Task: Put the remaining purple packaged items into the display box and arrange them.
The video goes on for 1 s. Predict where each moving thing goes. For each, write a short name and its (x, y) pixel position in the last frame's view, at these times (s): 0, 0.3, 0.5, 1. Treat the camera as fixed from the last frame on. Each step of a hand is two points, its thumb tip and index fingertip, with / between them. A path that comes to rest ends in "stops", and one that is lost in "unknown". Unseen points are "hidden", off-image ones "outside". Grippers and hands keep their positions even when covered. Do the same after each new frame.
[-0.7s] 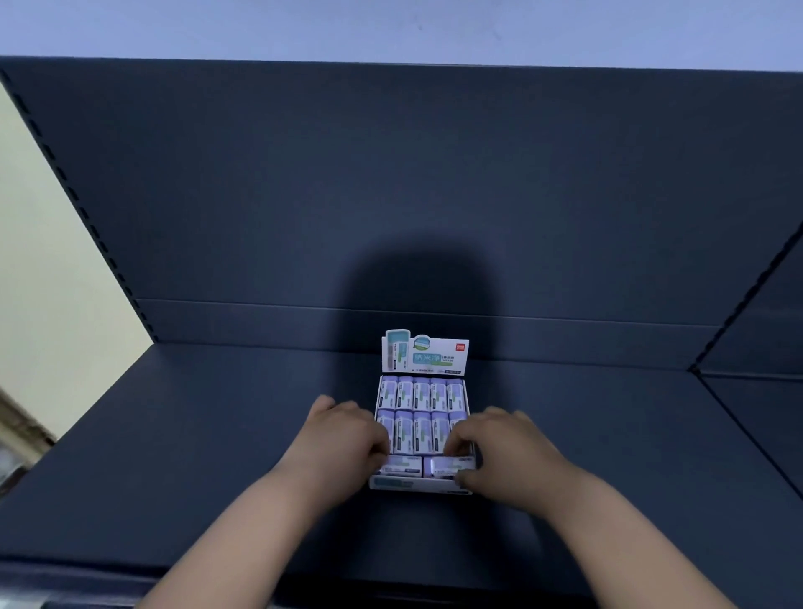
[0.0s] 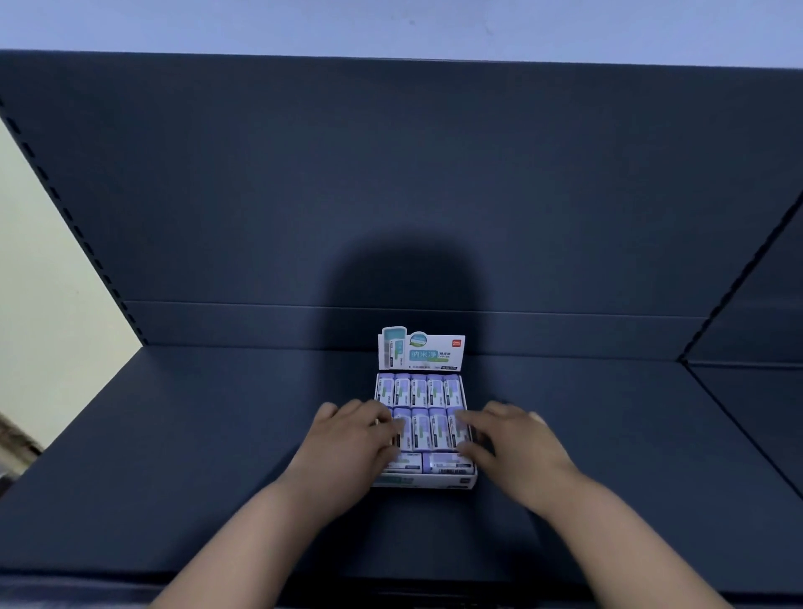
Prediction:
left hand: (400, 450)/(405, 441) (395, 449)/(392, 437) (395, 451)/(390, 437) (383, 426)/(391, 380)
right hand: (453, 432)/(445, 399) (458, 433)/(451, 400) (467, 439)/(452, 403) (447, 419)/(452, 380)

